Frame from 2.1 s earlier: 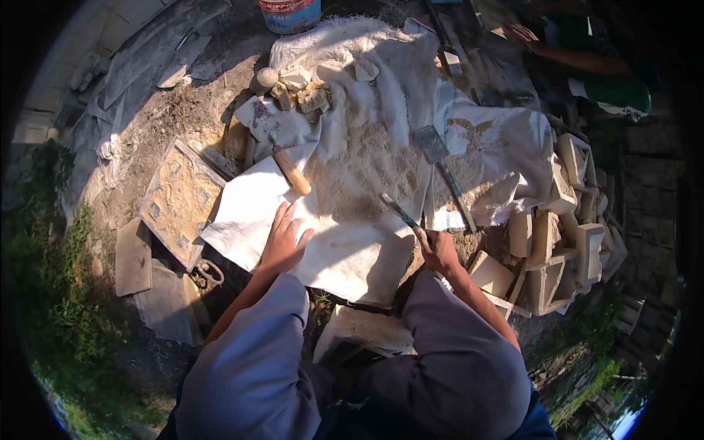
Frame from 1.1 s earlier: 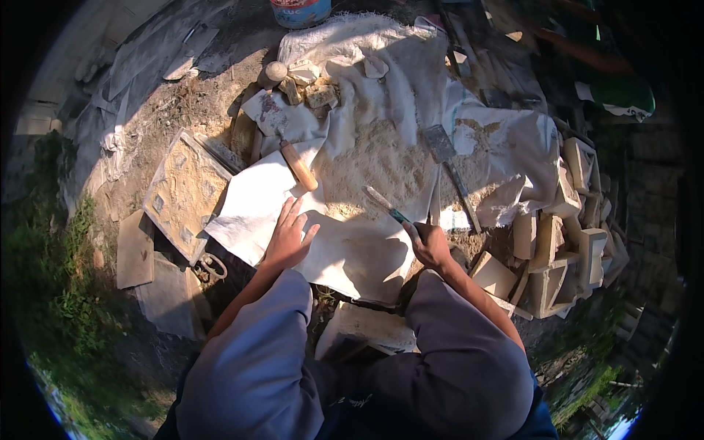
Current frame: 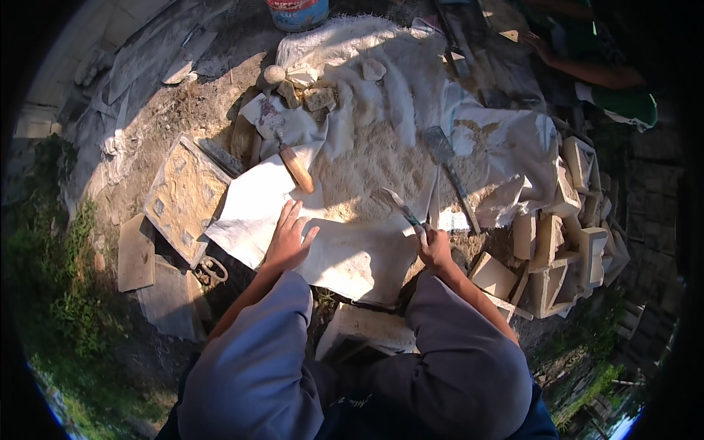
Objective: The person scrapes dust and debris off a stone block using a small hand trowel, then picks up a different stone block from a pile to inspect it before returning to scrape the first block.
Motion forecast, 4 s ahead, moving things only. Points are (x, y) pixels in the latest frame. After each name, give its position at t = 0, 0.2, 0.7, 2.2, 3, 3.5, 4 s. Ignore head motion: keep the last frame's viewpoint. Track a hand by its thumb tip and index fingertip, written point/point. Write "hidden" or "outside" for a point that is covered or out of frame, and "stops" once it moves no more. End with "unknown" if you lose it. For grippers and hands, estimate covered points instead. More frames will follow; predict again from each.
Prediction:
small green-handled scraper: (408, 214) (405, 216) (410, 208) (405, 117) (416, 142) (392, 152) (394, 151)
right hand: (415, 226)/(423, 237) (415, 227)/(426, 242) (423, 224)/(434, 242) (429, 135)/(429, 127) (437, 171)/(433, 154) (410, 169)/(404, 151) (415, 168)/(407, 149)

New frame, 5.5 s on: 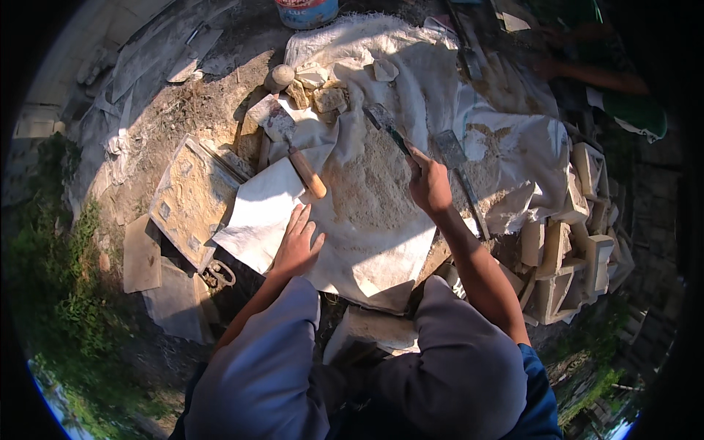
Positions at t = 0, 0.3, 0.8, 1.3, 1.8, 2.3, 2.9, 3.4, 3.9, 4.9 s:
small green-handled scraper: (393, 133) (392, 150) (393, 144) (403, 133) (405, 150) (394, 187) (389, 181) (390, 174) (401, 177) (378, 210)
right hand: (414, 160)/(408, 144) (409, 165)/(408, 156) (412, 166)/(409, 153) (425, 157)/(421, 141) (418, 185)/(415, 170) (411, 212)/(405, 190) (405, 200)/(402, 190) (410, 200)/(405, 183) (418, 206)/(415, 185) (403, 229)/(391, 209)

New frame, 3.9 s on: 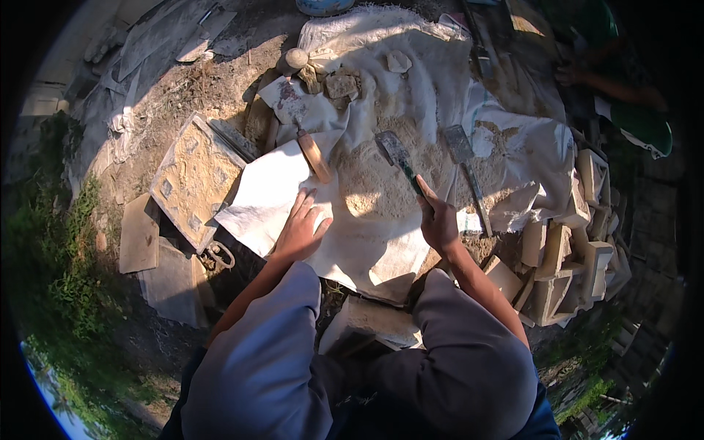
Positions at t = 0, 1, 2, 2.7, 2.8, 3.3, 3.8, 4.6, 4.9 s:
small green-handled scraper: (406, 168) (380, 200) (364, 200) (381, 179) (394, 178) (454, 174) (465, 182) (452, 188) (428, 192)
plain white woven sack: (339, 214) (339, 214) (339, 214) (339, 214) (339, 214) (339, 214) (352, 193) (345, 203) (347, 202)
left hand: (328, 220)/(320, 208) (327, 221)/(317, 208) (308, 222)/(310, 208) (307, 224)/(312, 209) (313, 224)/(314, 207) (335, 279)/(357, 256) (346, 229)/(345, 209) (322, 257)/(322, 246) (339, 199)/(330, 191)
right hand: (422, 198)/(419, 177) (405, 221)/(394, 200) (394, 217)/(384, 196) (402, 201)/(398, 185) (412, 198)/(412, 186) (460, 196)/(463, 188) (473, 197)/(474, 192) (444, 208)/(453, 217) (431, 211)/(439, 217)

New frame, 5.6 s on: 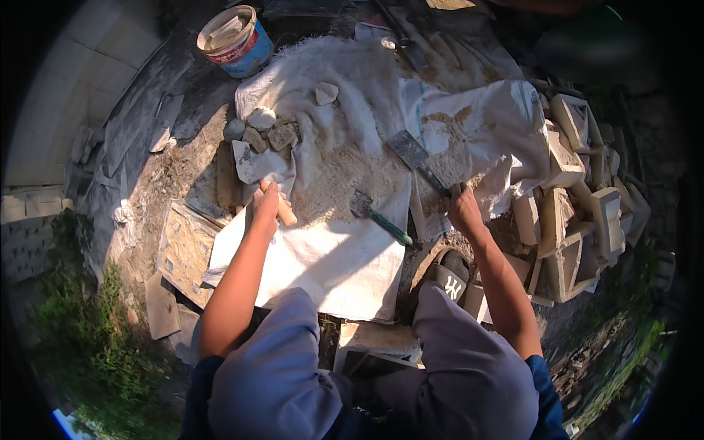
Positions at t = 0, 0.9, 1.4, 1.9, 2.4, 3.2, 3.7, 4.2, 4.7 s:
wooden-handled trowel: (267, 185) (285, 141) (410, 183) (460, 212) (490, 196) (480, 197) (475, 188) (469, 180) (468, 185)
long metal scraper: (428, 173) (501, 217) (500, 252) (500, 252) (500, 252) (500, 252) (500, 252) hidden hidden
left hand: (277, 183)/(275, 184) (280, 157)/(276, 156) (402, 188)/(398, 192) (440, 215)/(433, 214) (417, 201)/(394, 199) (424, 181)/(416, 179) (426, 177)/(420, 172) (437, 170)/(431, 157) (435, 170)/(432, 157)
right hand: (449, 199)/(451, 192) (507, 251)/(509, 252) (475, 213)/(469, 220) (462, 201)/(460, 204) (484, 197)/(506, 174) (468, 202)/(490, 188) (464, 198)/(484, 181) (463, 191)/(473, 172) (457, 197)/(458, 195)

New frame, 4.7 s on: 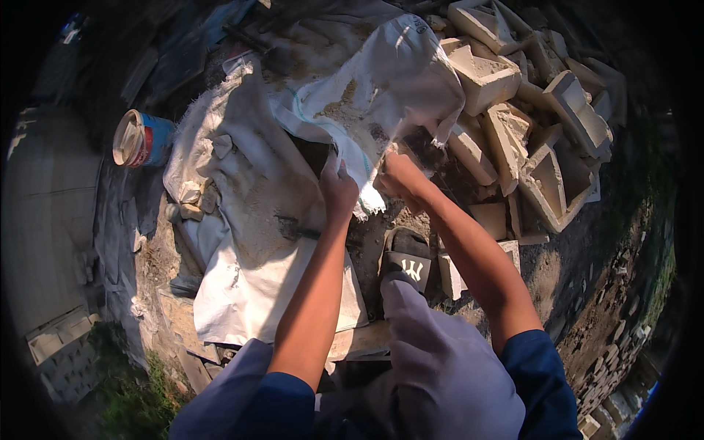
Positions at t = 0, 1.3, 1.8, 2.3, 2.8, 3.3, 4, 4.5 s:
wooden-handled trowel: (388, 156) (315, 186) (412, 146) (412, 150) (378, 112) (391, 138) (410, 167) (397, 161)
white sack with teal stripe: (367, 110) (348, 121) (358, 128) (366, 126) (353, 124) stops
left hand: (342, 161)/(336, 149) (346, 219)/(344, 214) (329, 178)/(317, 184) (326, 179)/(323, 184) (298, 155)/(297, 166) (337, 187)/(333, 190) (324, 197)/(323, 202) (323, 186)/(325, 199)
right hand: (385, 173)/(388, 169) (324, 193)/(311, 171) (414, 171)/(418, 144) (413, 168)/(414, 147) (383, 125)/(382, 114) (403, 155)/(398, 144) (404, 184)/(415, 167) (392, 182)/(398, 161)

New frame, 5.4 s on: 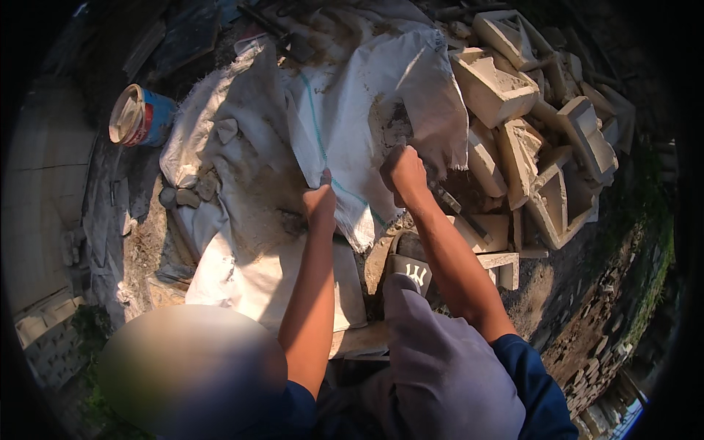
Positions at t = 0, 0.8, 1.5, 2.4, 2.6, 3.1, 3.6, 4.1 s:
wooden-handled trowel: (400, 146) (410, 145) (413, 179) (443, 169) (439, 163) (428, 166) (426, 168) (424, 120)
left hand: (329, 170)/(325, 189) (343, 149)/(340, 160) (343, 176)/(344, 184) (320, 180)/(320, 183) (329, 181)/(327, 184) (368, 155)/(363, 151) (326, 181)/(322, 179) (320, 181)/(324, 187)
right hand: (393, 163)/(396, 165) (404, 152)/(405, 155) (408, 184)/(412, 175) (434, 193)/(448, 171) (432, 186)/(441, 167) (421, 182)/(428, 174) (419, 171)/(426, 163) (422, 132)/(427, 128)

